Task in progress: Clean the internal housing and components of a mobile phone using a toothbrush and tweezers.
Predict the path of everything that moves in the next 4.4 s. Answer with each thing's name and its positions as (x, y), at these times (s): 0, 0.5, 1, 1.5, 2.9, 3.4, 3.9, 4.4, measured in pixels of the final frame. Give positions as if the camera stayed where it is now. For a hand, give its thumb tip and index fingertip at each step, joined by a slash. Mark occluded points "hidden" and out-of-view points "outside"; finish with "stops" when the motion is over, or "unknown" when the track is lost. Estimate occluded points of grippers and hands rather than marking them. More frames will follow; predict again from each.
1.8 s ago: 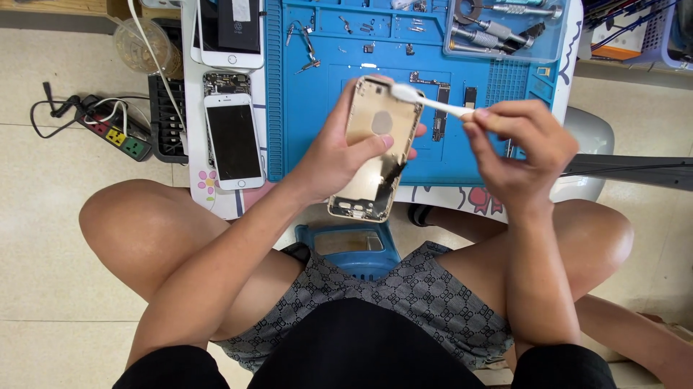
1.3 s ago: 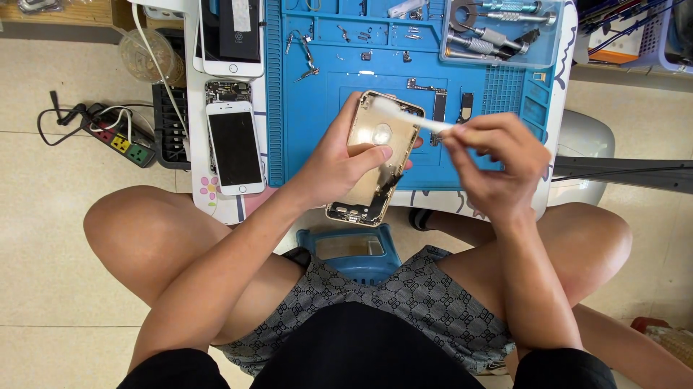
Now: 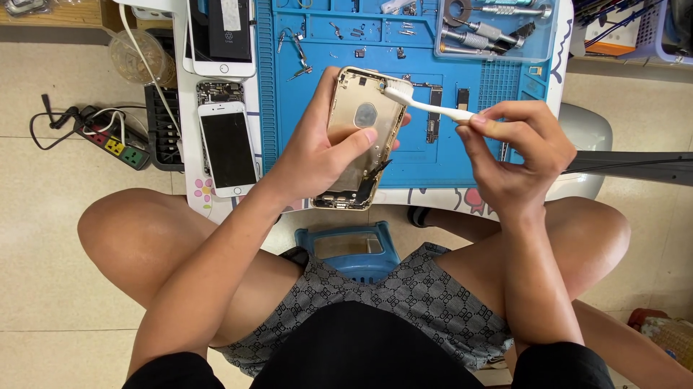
gold phone back housing: (362, 138) (364, 146) (372, 151) (371, 153) (341, 123) (327, 112) (276, 88) (263, 85)
white toothbrush: (453, 113) (448, 115) (428, 134) (437, 118) (367, 151) (350, 157) (352, 179) (353, 177)
left hand: (370, 139)/(369, 89) (377, 142)/(373, 97) (384, 154)/(386, 117) (383, 147)/(388, 110) (278, 81)/(322, 51) (260, 90)/(302, 45) (191, 64)/(234, 14) (166, 65)/(206, 3)
right hand: (460, 124)/(471, 123) (453, 126)/(465, 123) (433, 138)/(438, 139) (445, 122)/(450, 121) (384, 170)/(378, 146) (366, 182)/(358, 158) (371, 200)/(358, 178) (371, 196)/(361, 176)

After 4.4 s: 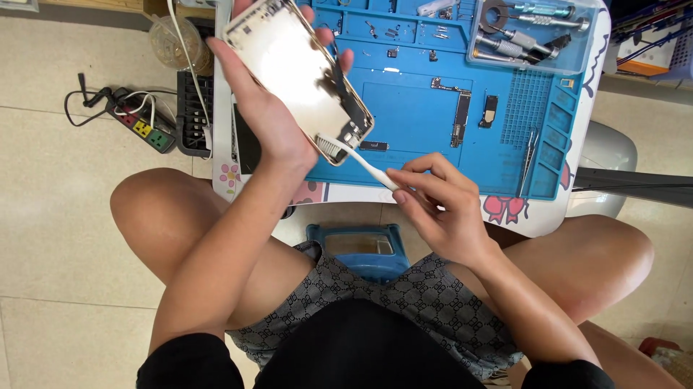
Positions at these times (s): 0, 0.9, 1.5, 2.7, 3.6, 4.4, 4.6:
gold phone back housing: (300, 78) (329, 97) (333, 102) (367, 128) (372, 140) (377, 144) (376, 149)
white toothbrush: (378, 175) (400, 179) (434, 168) (450, 160) (459, 140) (467, 114) (461, 120)
left hand: (211, 51)/outside (264, 43)/(312, 13) (276, 36)/(331, 11) (329, 53)/(390, 52) (355, 72)/(405, 76) (355, 70)/(412, 73) (356, 72)/(413, 78)
right hand: (394, 195)/(386, 174) (416, 194)/(408, 175) (451, 181)/(446, 166) (463, 175)/(463, 163) (471, 147)/(473, 136) (474, 121)/(480, 115) (466, 130)/(474, 125)

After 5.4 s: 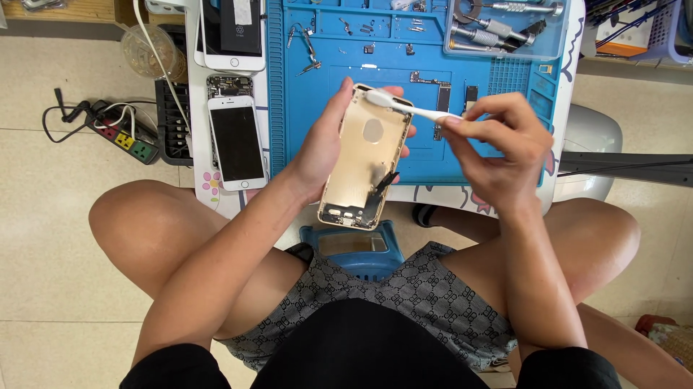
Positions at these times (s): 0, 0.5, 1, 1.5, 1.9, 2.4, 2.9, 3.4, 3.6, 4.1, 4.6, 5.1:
gold phone back housing: (365, 158) (368, 157) (359, 150) (365, 155) (368, 153) (369, 159) (365, 138) (335, 115) (344, 124) (327, 115) (325, 116) (297, 102)
white toothbrush: (435, 116) (438, 118) (448, 115) (421, 134) (430, 118) (414, 145) (436, 115) (365, 167) (363, 163) (363, 168) (361, 173) (360, 177)
left hand: (347, 81)/(404, 88) (352, 83)/(406, 88) (335, 73)/(397, 73) (341, 82)/(400, 85) (347, 82)/(405, 83) (345, 87)/(404, 92) (326, 73)/(389, 50) (275, 87)/(324, 35) (291, 90)/(334, 44) (258, 77)/(310, 32) (251, 66)/(310, 29) (219, 46)/(276, 12)
right hand: (441, 128)/(448, 120) (443, 125)/(447, 127) (456, 126)/(463, 120) (428, 148)/(431, 136) (439, 132)/(445, 125) (421, 156)/(424, 146) (443, 133)/(445, 119) (377, 187)/(371, 171) (373, 183)/(368, 168) (374, 183)/(370, 171) (370, 186)/(365, 178) (375, 197)/(367, 187)

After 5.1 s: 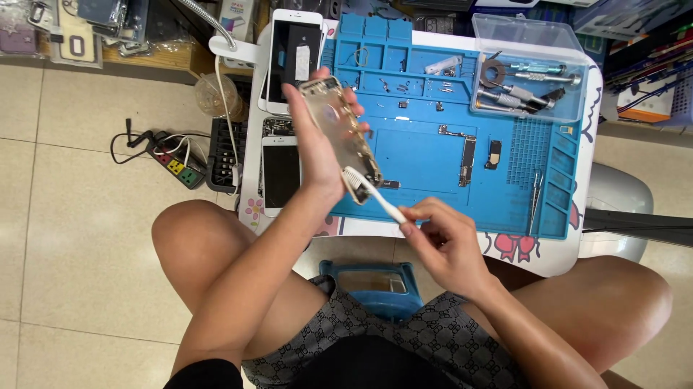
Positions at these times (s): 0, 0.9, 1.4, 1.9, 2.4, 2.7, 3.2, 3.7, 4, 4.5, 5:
gold phone back housing: (341, 139) (353, 144) (362, 155) (365, 158) (379, 172) (387, 185) (389, 189) (390, 196) (392, 199) (396, 214) (395, 202)
white toothbrush: (390, 209) (407, 209) (423, 214) (455, 202) (445, 184) (440, 183) (428, 192) (435, 171) (478, 159) (459, 160) (475, 179)
left hand: (287, 92)/(331, 67) (297, 87)/(348, 71) (317, 91)/(374, 86) (321, 94)/(380, 89) (345, 104)/(404, 107) (367, 116)/(426, 123) (378, 122)/(427, 132) (386, 121)/(432, 138) (389, 126)/(435, 142) (407, 164)/(428, 175) (410, 184)/(427, 162)
right hand: (403, 227)/(395, 217) (420, 224)/(414, 210) (438, 226)/(433, 215) (471, 214)/(472, 199) (457, 198)/(457, 183) (452, 195)/(451, 184) (440, 203)/(437, 193) (447, 178)/(445, 179) (487, 167)/(487, 155) (433, 184)/(436, 191) (483, 180)/(478, 167)

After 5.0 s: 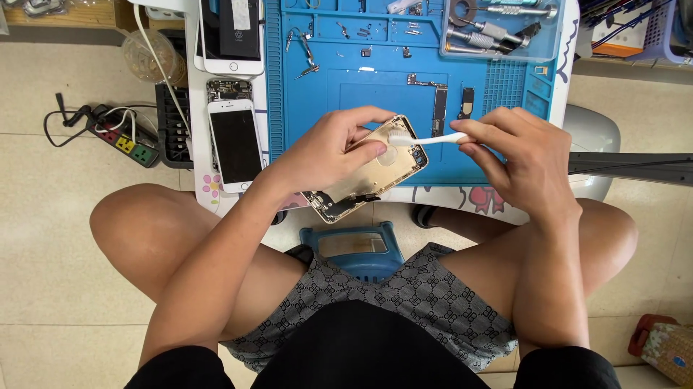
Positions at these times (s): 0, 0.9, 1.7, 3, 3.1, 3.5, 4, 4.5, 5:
gold phone back housing: (366, 170) (363, 169) (366, 178) (366, 120) (367, 121) (411, 126) (400, 137) (395, 118) (382, 201)
white toothbrush: (450, 138) (460, 124) (461, 130) (510, 89) (461, 114) (480, 110) (473, 98) (495, 51) (310, 16)
left hand: (380, 149)/(398, 123) (376, 152)/(399, 125) (383, 161)/(407, 136) (360, 94)/(354, 58) (359, 95)/(351, 63) (418, 145)/(388, 54) (415, 162)/(424, 157) (397, 126)/(412, 114) (386, 206)/(398, 198)
right hand: (459, 139)/(453, 124) (466, 122)/(458, 109) (468, 123)/(458, 119) (498, 107)/(485, 98) (439, 133)/(429, 120) (433, 129)/(434, 135) (451, 116)/(426, 136) (496, 64)/(496, 44) (319, 16)/(313, 1)

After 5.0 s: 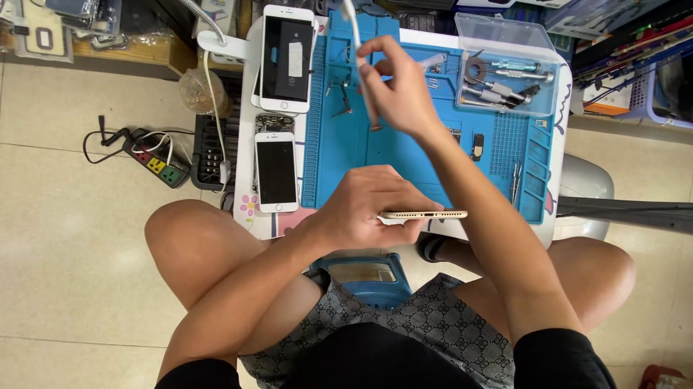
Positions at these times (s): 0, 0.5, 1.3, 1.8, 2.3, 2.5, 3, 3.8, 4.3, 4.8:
gold phone back housing: (420, 215) (406, 195) (430, 164) (429, 164) (430, 177) stops
white toothbrush: (362, 65) (328, 91) stops
curved metal tweezers: (516, 186) (516, 186) (523, 188) (535, 166) (486, 181) (472, 184) (462, 188) (461, 191) (460, 191) (455, 191)
left hand: (422, 220)/(437, 212) (421, 214)/(428, 192) (433, 166)/(447, 170) (430, 167)/(450, 174) (441, 179)/(450, 180) (440, 181)/(451, 184) (434, 185)/(451, 185) (431, 187)/(451, 191) (434, 183)/(450, 183) (434, 185)/(455, 185)
right hand: (365, 65)/(360, 53) (341, 90)/(336, 75) (521, 183)/(534, 180) (522, 161)/(541, 134) (469, 173)/(466, 174) (470, 178)/(463, 185) (463, 181)/(460, 183) (467, 196)/(466, 192) (464, 188)/(465, 186) (469, 193)/(460, 190)

